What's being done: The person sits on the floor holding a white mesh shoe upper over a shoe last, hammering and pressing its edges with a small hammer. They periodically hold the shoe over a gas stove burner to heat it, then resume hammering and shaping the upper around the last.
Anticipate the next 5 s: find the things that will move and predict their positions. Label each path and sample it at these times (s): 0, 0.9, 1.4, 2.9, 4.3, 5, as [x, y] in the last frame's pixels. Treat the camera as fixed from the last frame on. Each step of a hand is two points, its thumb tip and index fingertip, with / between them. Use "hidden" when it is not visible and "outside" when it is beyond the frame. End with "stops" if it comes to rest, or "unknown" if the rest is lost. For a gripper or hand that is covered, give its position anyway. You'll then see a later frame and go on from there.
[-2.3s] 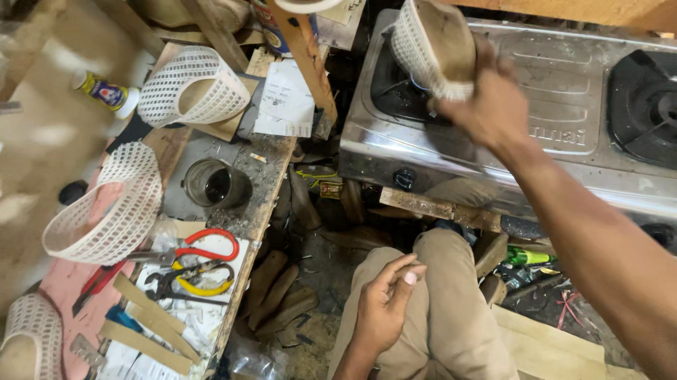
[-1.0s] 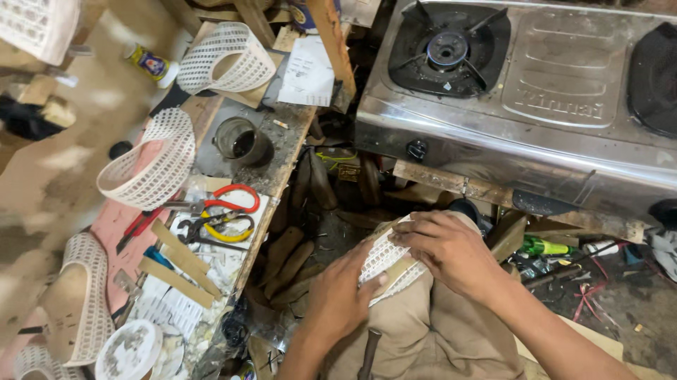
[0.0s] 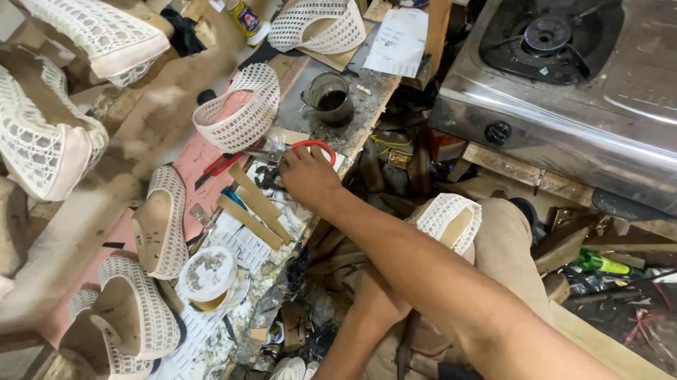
white mesh shoe on a last: [450, 224] [438, 222] [438, 227] [424, 247] [408, 217] [434, 224]
black metal pincers: [270, 175] [450, 234] [437, 236] [465, 237] [533, 189] [436, 258]
left hand: [428, 271]/[415, 240] [426, 241]/[409, 209] [430, 249]/[410, 208] [412, 253]/[403, 214] [375, 210]/[338, 190] [408, 255]/[397, 226]
right hand: [282, 174]/[281, 162] [478, 264]/[467, 243] [469, 260]/[459, 243] [459, 261]/[462, 249] [520, 178]/[508, 201] [458, 283]/[453, 275]

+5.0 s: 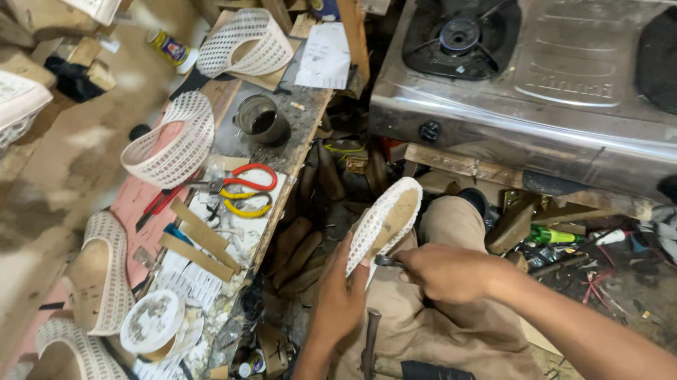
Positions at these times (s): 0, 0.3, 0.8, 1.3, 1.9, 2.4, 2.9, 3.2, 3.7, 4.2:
white mesh shoe on a last: [383, 227] [392, 222] [391, 218] [387, 226] [402, 233] [391, 242] [383, 238] [403, 224] [488, 35] [477, 253]
black metal pincers: [387, 261] [387, 257] [397, 242] [386, 239] [438, 303] [483, 356] stops
left hand: [362, 262]/[348, 234] [370, 272]/[357, 229] [376, 260]/[365, 222] [367, 238]/[360, 207] [394, 244]/[381, 210] [372, 247]/[368, 222] [343, 213]/[375, 201] [359, 197]/[402, 184] [441, 220]/[434, 195] [442, 252]/[410, 193]
right hand: [410, 282]/[406, 274] [429, 283]/[417, 262] [430, 268]/[419, 242] [419, 263]/[407, 248] [443, 314]/[435, 281] [412, 242]/[400, 217] [402, 302]/[419, 243] [407, 289]/[436, 228] [477, 90]/[530, 34] [516, 231]/[489, 250]

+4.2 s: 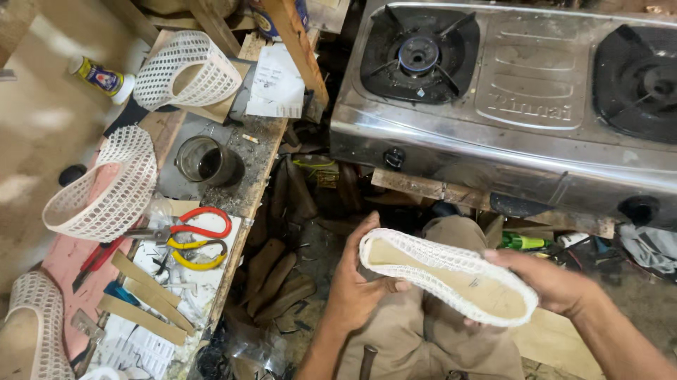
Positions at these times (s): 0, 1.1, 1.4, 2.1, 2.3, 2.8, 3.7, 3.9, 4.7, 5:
white mesh shoe on a last: [446, 277] [412, 264] [412, 265] [409, 258] [410, 259] [408, 256] [385, 336] [387, 337] [387, 342] [388, 343]
left hand: [410, 284]/[375, 220] [366, 245]/[371, 233] [363, 256]/[369, 229] [370, 258]/[364, 231] [371, 252]/[367, 230] [388, 247]/[371, 219] [388, 309]/[375, 275] [386, 309]/[370, 265] [376, 304]/[370, 268] [382, 305]/[376, 271]
right hand: [483, 250]/[460, 266] [390, 283]/[385, 237] [393, 283]/[373, 250] [391, 281]/[375, 245] [391, 279]/[387, 228] [391, 273]/[402, 217] [405, 287]/[382, 278] [398, 292]/[381, 282] [393, 307]/[375, 291] [395, 312]/[375, 290]

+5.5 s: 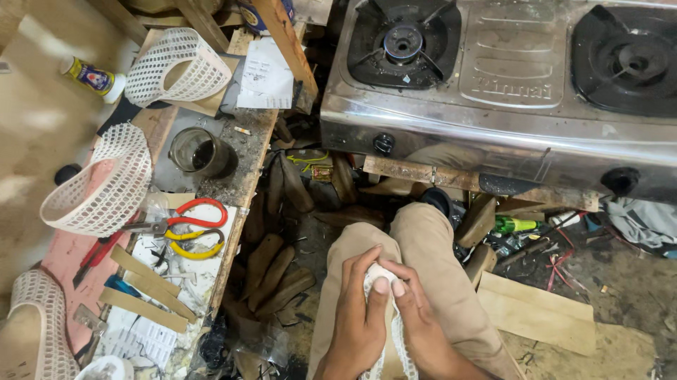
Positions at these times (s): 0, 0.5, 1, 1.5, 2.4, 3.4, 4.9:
white mesh shoe on a last: [387, 322] [375, 326] [415, 256] [416, 247] [408, 252] [412, 249] [394, 244]
small hammer with black grip: [355, 348] [355, 348] [355, 348] [367, 364] [457, 264] [435, 323] [429, 336]
left hand: [381, 279]/[377, 250] [339, 271]/[365, 255] [397, 286]/[374, 238] [390, 276]/[376, 236] [390, 284]/[373, 241] [377, 284]/[367, 243] [375, 249]/[384, 208]
right hand: [396, 283]/[379, 263] [382, 295]/[369, 262] [397, 240]/[397, 210] [395, 374]/[380, 357] [441, 272]/[430, 276] [411, 317]/[412, 304] [421, 318]/[417, 302]

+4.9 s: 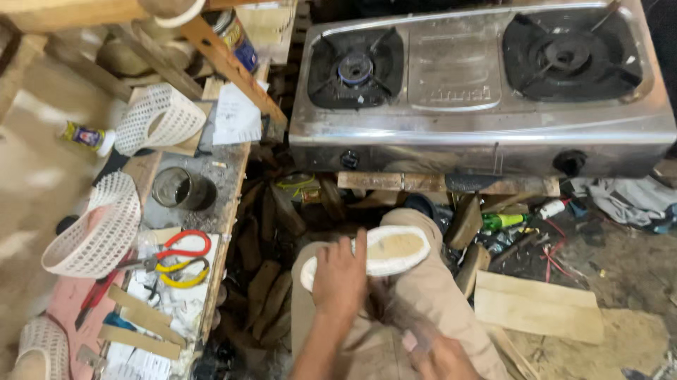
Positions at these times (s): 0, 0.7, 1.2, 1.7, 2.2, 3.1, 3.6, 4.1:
white mesh shoe on a last: [376, 254] [324, 288] [299, 289] [281, 295] [281, 306] [270, 288] [385, 283] [392, 249]
black metal pincers: hidden hidden hidden [361, 307] [315, 318] [392, 224] [418, 349] [418, 349]
small hammer with black grip: [418, 340] [370, 355] [333, 366] stops
tan cardboard strip: [140, 341] [140, 341] [140, 341] [140, 341] [140, 341] [140, 341] [140, 341] [168, 342]
left hand: [360, 261]/[360, 221] [235, 282]/[291, 235] [253, 258]/[288, 225] [280, 270]/[294, 256] [285, 294]/[288, 270] [228, 262]/[248, 241] [394, 305]/[384, 267] [130, 323]/[100, 317]
right hand: [412, 324]/[409, 309] [381, 293]/[357, 287] [440, 305]/[440, 290] [364, 327]/[366, 302] [328, 339]/[340, 345] [417, 247]/[391, 216] [440, 293]/[449, 234] [428, 208]/[423, 230]

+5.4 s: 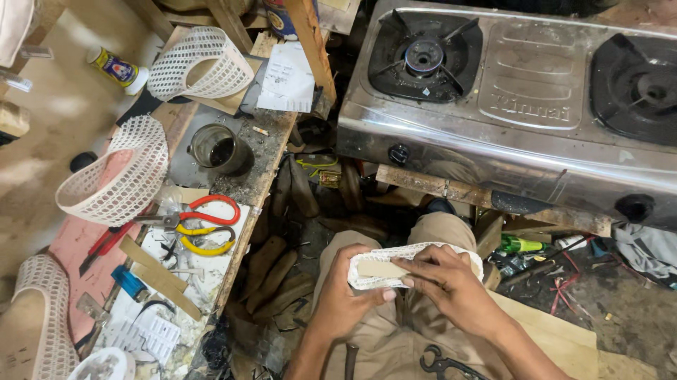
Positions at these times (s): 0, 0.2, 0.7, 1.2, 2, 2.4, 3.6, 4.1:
white mesh shoe on a last: [413, 266] [408, 268] [406, 266] [405, 263] [400, 256] [361, 252] hidden hidden
small hammer with black grip: [350, 362] [350, 362] [352, 363] [441, 314] [359, 363] hidden [352, 359] [352, 359]
tan cardboard strip: [383, 269] [393, 272] [413, 265] [422, 263] [397, 254] hidden hidden hidden
left hand: [388, 286]/[369, 251] [371, 269]/[365, 255] [366, 263]/[358, 250] [363, 259]/[358, 246] [342, 252]/[345, 242] [343, 305]/[342, 279] [77, 297]/[56, 279] [391, 259]/[379, 204]
right hand: [411, 286]/[397, 261] [411, 283]/[400, 255] [385, 370]/[385, 360] [425, 320]/[419, 288] [400, 355]/[404, 324] [369, 337]/[389, 265] [444, 247]/[439, 192] [574, 42]/outside

